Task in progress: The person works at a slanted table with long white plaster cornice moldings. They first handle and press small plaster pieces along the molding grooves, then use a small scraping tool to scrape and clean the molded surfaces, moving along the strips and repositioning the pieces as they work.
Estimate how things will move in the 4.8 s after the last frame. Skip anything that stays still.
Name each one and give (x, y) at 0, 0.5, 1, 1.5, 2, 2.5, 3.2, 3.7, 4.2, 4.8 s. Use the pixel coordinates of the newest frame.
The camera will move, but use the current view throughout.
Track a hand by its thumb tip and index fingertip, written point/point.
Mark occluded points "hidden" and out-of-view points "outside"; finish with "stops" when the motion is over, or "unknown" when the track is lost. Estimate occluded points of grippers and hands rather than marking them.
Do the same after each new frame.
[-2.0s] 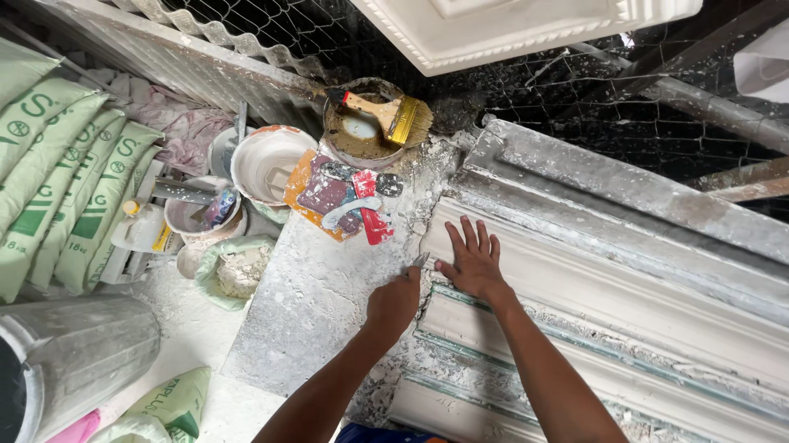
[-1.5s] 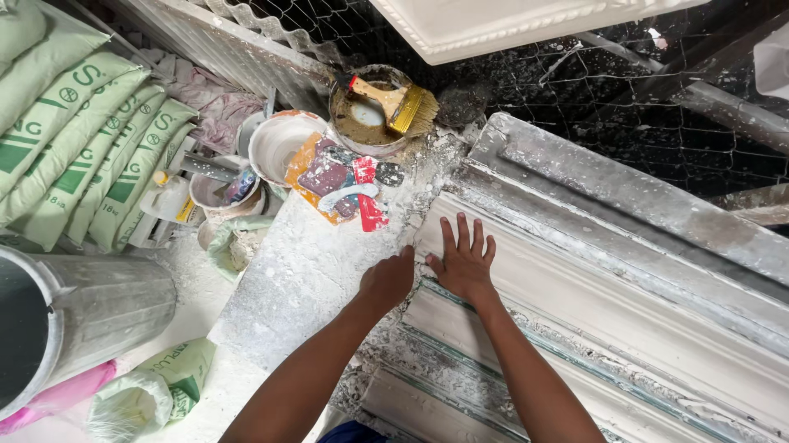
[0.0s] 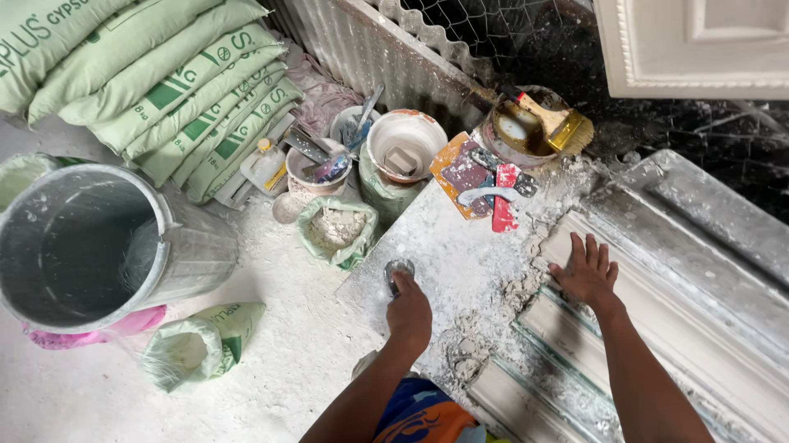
small putty knife with purple handle: (398, 279) (506, 271) (529, 269) (524, 273) (518, 271) (525, 270) (527, 270) (534, 252) (533, 254) (526, 255)
left hand: (409, 301)/(392, 268) (503, 291)/(510, 258) (527, 280)/(525, 271) (527, 284)/(524, 280) (508, 289)/(510, 268) (510, 289)/(518, 268) (516, 286)/(515, 277) (527, 261)/(526, 256) (528, 268)/(524, 264) (513, 268)/(515, 253)
right hand: (543, 263)/(572, 227) (574, 256)/(557, 244) (535, 270)/(569, 238) (531, 272)/(563, 247) (541, 254)/(542, 244) (562, 230)/(548, 247) (573, 243)/(579, 253) (573, 245)/(568, 231) (569, 244)/(569, 237) (557, 239)/(565, 243)

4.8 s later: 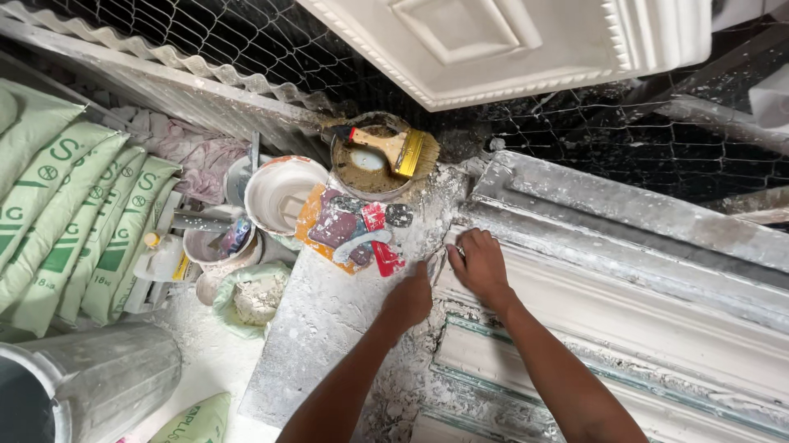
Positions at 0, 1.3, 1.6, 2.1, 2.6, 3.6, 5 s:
small putty knife with purple handle: (433, 269) (421, 252) (421, 256) (438, 337) (551, 282) (546, 274) (576, 275)
left hand: (423, 288)/(422, 270) (437, 249)/(432, 243) (426, 246)/(418, 230) (434, 329)/(442, 328) (522, 296)/(522, 263) (551, 295)/(528, 271) (559, 268)/(559, 264)
right hand: (450, 249)/(460, 248) (467, 255)/(464, 257) (468, 247)/(465, 249) (478, 337)/(484, 315) (562, 304)/(559, 278) (560, 297)/(560, 273) (680, 379)/(706, 362)

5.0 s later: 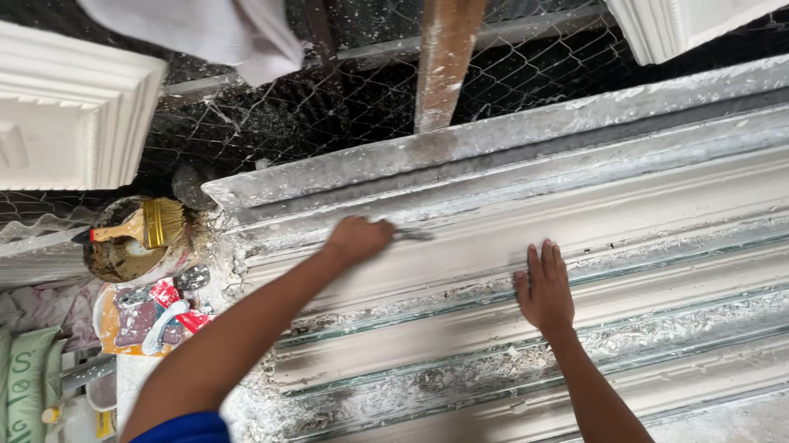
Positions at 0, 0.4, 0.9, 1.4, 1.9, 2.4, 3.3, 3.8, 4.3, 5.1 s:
small putty knife with purple handle: (397, 234) (515, 211) (472, 218) (534, 207) (740, 163) (743, 164) outside outside outside outside
left hand: (378, 237)/(379, 233) (500, 212)/(495, 210) (458, 231)/(465, 206) (515, 217)/(526, 197) (716, 166)/(717, 162) (721, 170)/(724, 161) outside outside outside outside
right hand: (521, 273)/(533, 246) (505, 275)/(518, 249) (698, 226)/(703, 206) (687, 234)/(693, 212) (737, 244)/(738, 217) outside outside outside outside outside

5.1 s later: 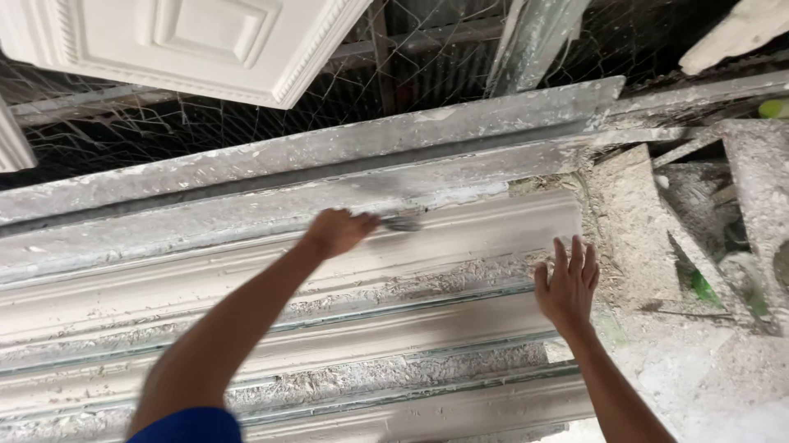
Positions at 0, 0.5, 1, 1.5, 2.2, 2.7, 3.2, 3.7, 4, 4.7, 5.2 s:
small putty knife with purple handle: (385, 223) (382, 223) (407, 221) (415, 222) (444, 213) (473, 207) (501, 203) (522, 196) (532, 201) (526, 195) (457, 327)
left hand: (363, 230)/(378, 216) (350, 225)/(368, 214) (381, 225)/(396, 216) (393, 220)/(411, 209) (416, 216)/(427, 204) (447, 210)/(456, 201) (486, 203)/(489, 198) (493, 197)/(495, 194) (506, 201)/(504, 199) (501, 200)/(503, 196) (453, 351)/(450, 326)
right hand: (538, 265)/(556, 241) (538, 266)/(561, 241) (540, 269)/(562, 241) (538, 270)/(562, 242) (535, 270)/(561, 241) (534, 267)/(560, 241) (534, 268)/(560, 242) (535, 268)/(562, 242) (536, 267)/(563, 241) (539, 266)/(561, 241) (516, 285)/(517, 264)

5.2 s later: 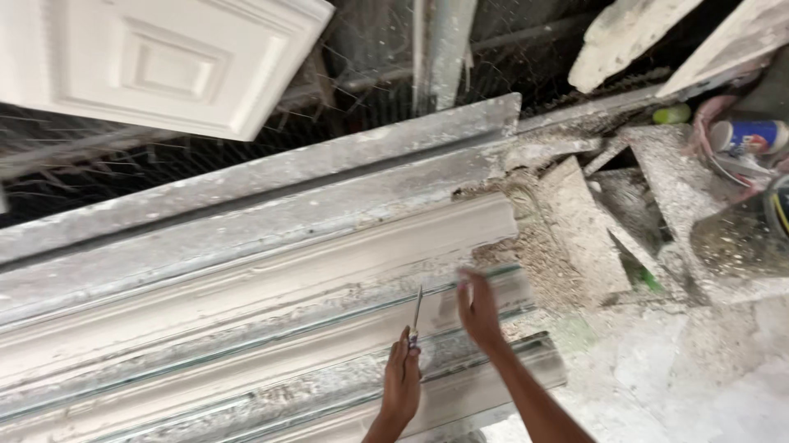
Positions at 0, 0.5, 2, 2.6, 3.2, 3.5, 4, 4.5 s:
small putty knife with purple handle: (414, 330) (522, 366) (557, 272) (531, 261) (519, 239) (520, 234) (513, 218) (547, 339)
left hand: (411, 351)/(408, 331) (459, 355)/(462, 337) (445, 272)/(427, 249) stops
right hand: (460, 283)/(460, 265) (525, 355)/(522, 342) (556, 281)/(553, 272) (540, 274)/(534, 265) (529, 246)/(524, 237) (530, 238)/(524, 232) (518, 224)/(513, 223) (557, 348)/(549, 334)

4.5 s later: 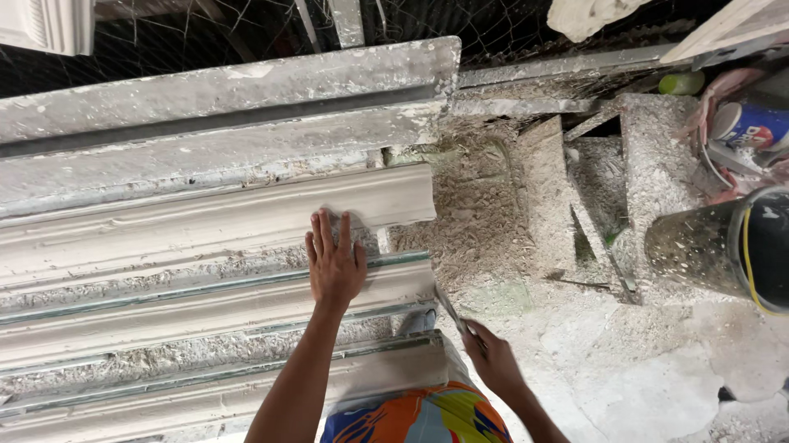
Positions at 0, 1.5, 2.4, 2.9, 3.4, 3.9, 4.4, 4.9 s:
small putty knife with purple handle: (460, 324) (153, 422) outside outside outside outside outside outside
left hand: (358, 242)/(343, 212) outside outside outside outside outside outside outside
right hand: (466, 336)/(465, 318) (201, 426)/(202, 424) outside outside outside outside outside outside

